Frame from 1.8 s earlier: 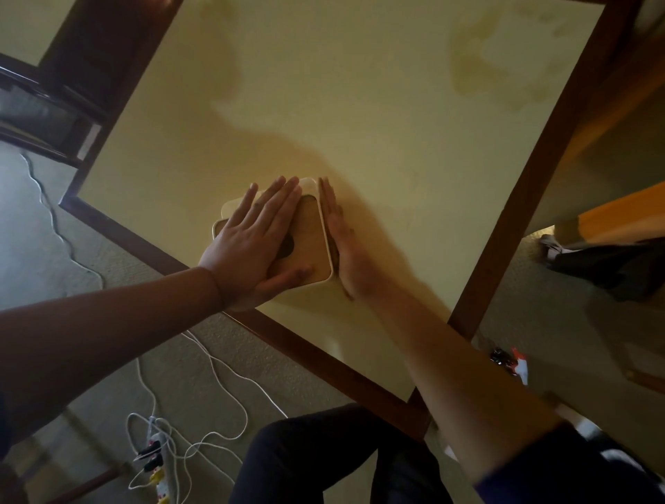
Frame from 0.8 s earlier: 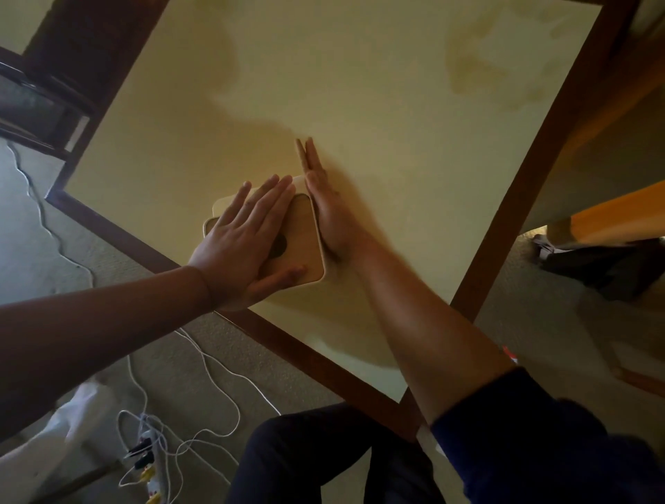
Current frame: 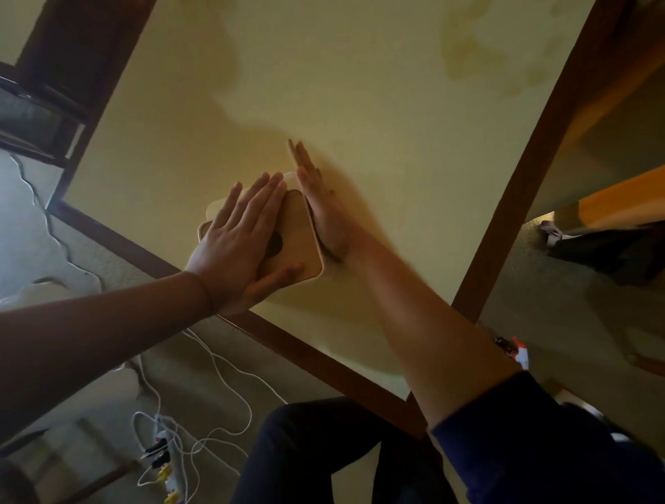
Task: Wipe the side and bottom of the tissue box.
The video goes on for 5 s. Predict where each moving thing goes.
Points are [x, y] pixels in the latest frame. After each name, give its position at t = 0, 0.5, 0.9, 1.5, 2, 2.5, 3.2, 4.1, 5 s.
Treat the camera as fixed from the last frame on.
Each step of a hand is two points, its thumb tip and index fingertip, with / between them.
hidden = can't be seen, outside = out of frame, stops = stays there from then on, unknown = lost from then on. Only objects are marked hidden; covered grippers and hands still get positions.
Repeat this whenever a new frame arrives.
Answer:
white tissue box with wooden lid: [273, 235] [271, 236] [267, 239] [228, 247] [216, 243] [225, 236] [164, 210] [167, 210] [182, 208]
folded brown cloth: [299, 171] [328, 323] [348, 266] [334, 308] [316, 311] [316, 311] [316, 311] [342, 311] [190, 218]
left hand: [303, 261]/[280, 181] [304, 264]/[279, 179] [306, 288]/[280, 185] [211, 268]/[274, 262] [252, 246]/[245, 172] [253, 250]/[241, 168] [154, 209]/[161, 146] [183, 190]/[177, 138] [190, 194]/[188, 145]
right hand: [297, 171]/[292, 146] [325, 283]/[318, 242] [372, 270]/[372, 246] [327, 347]/[338, 313] [286, 270]/[317, 235] [270, 265]/[291, 223] [155, 241]/[183, 180] [322, 334]/[355, 308] [238, 223]/[228, 218]

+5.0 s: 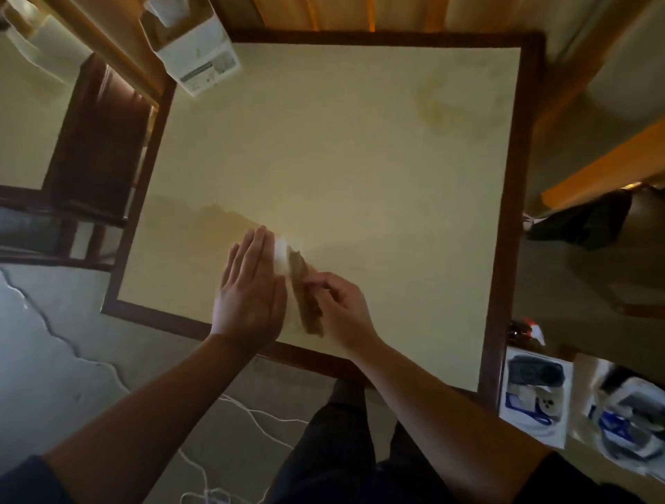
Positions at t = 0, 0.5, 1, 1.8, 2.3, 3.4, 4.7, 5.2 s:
folded brown cloth: [306, 293] [321, 279] [317, 248] [328, 279] [320, 255] [323, 271] [327, 287] [327, 274]
right hand: [311, 284]/[302, 282] [304, 299]/[302, 264] [292, 267]/[288, 234] [299, 302]/[299, 265] [292, 261]/[294, 228] [299, 278]/[298, 247] [298, 303]/[295, 268] [299, 278]/[300, 249]

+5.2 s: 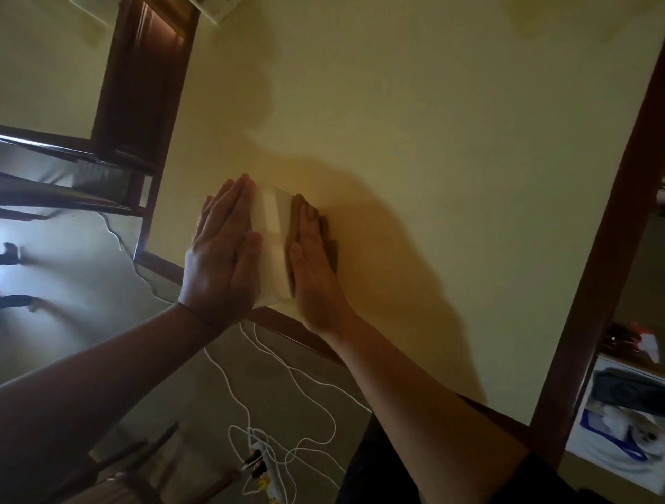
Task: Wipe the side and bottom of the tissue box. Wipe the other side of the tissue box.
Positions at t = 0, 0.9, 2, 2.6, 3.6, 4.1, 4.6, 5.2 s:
white tissue box with wooden lid: [268, 244] [269, 244] [270, 241] [256, 246] [287, 244] [279, 245] stops
folded brown cloth: [311, 241] [307, 277] [454, 303] [318, 341] [318, 341] [318, 341] [387, 313] [450, 323]
left hand: [250, 228]/[244, 185] [244, 224]/[245, 184] [239, 226]/[247, 187] [231, 223]/[244, 173] [281, 229]/[292, 171] [285, 247]/[306, 207] [388, 276]/[405, 261] [464, 257]/[484, 262]
right hand: [296, 243]/[305, 208] [302, 281]/[307, 241] [477, 287]/[476, 245] [332, 309]/[352, 271] [277, 248]/[312, 275] [301, 284]/[318, 262] [479, 277]/[503, 261] [484, 325]/[503, 330]

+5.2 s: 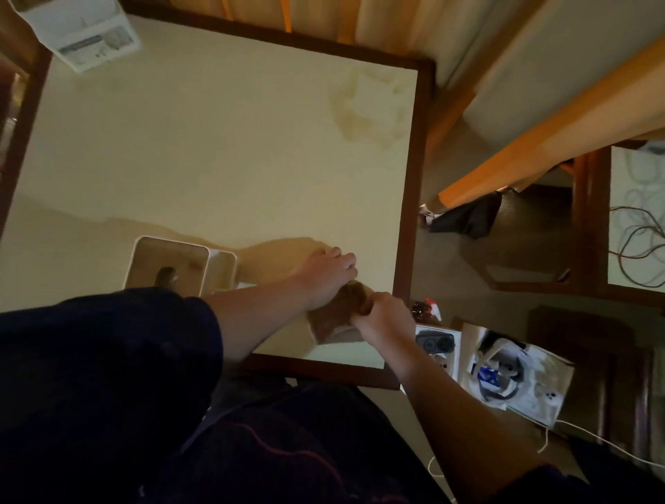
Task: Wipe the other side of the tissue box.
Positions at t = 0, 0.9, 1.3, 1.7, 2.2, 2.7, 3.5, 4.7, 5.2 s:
folded brown cloth: [339, 313] [347, 319] [344, 312] [350, 215] [339, 143] [329, 70] [392, 70] [351, 52] [400, 99]
left hand: [336, 274]/[347, 275] [326, 287]/[322, 278] [321, 287]/[324, 280] [325, 203]/[329, 202] [305, 125]/[295, 93] [297, 116]/[288, 88] stops
right hand: [353, 314]/[363, 314] [361, 299]/[363, 282] [363, 290]/[357, 284] [359, 208]/[361, 206] [330, 175]/[339, 147] [320, 95]/[334, 71] [382, 90]/[400, 68] [335, 66]/[349, 43] [390, 116]/[408, 94]

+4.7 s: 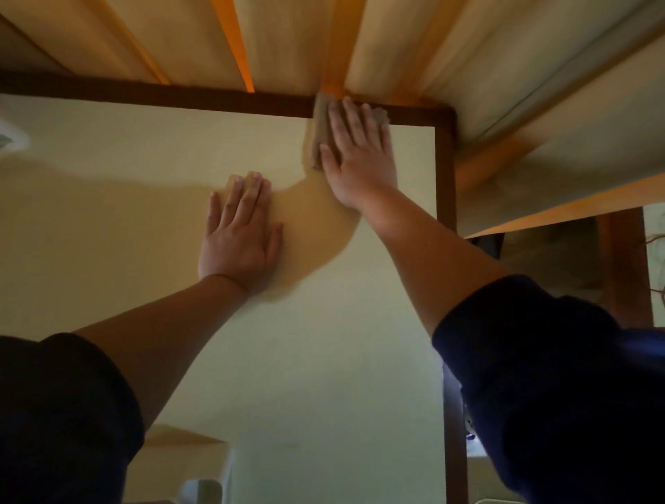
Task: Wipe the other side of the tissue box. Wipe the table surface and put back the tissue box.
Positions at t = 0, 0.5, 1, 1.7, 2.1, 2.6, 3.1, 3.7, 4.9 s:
white tissue box with wooden lid: [179, 475] [179, 475] [179, 475] [179, 475] [179, 475] [164, 503] [193, 498] outside outside
folded brown cloth: [350, 135] [428, 195] [355, 201] [348, 367] outside [342, 497] stops
left hand: [277, 222]/[262, 180] [276, 223]/[261, 181] [275, 221]/[259, 181] [259, 327]/[253, 285] outside/[151, 502] outside outside outside outside
right hand: [324, 141]/[337, 104] [408, 204]/[428, 169] [330, 211]/[347, 170] [322, 381]/[339, 331] outside/[317, 462] outside/[174, 467] outside outside outside

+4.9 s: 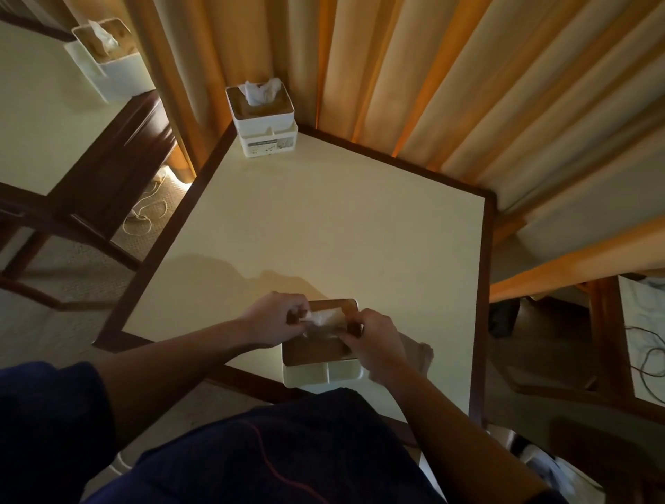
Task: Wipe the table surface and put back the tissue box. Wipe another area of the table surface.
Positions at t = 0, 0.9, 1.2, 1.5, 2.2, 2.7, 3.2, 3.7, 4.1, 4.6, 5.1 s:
white tissue box with wooden lid: [322, 342] [321, 339] [333, 331] [382, 282] [472, 202] [473, 209] stops
folded brown cloth: [417, 356] [417, 356] [417, 356] [417, 356] [417, 356] [417, 356] [409, 356] [358, 373] [272, 340] [390, 363] [356, 326]
left hand: [308, 324]/[305, 319] [308, 371]/[291, 293] [318, 357]/[317, 278] [367, 291]/[387, 226] [461, 195]/[490, 160] [468, 208]/[473, 158] [335, 308]/[332, 279] [249, 325]/[241, 292] [224, 311]/[219, 283] stops
right hand: [332, 329]/[342, 327] [337, 367]/[353, 290] [351, 360]/[372, 291] [403, 302]/[436, 252] [481, 209]/[522, 195] [486, 216]/[541, 206] [388, 360]/[405, 330] [337, 379]/[354, 350] [249, 348]/[264, 315] [369, 366]/[388, 340] [332, 327]/[358, 305]

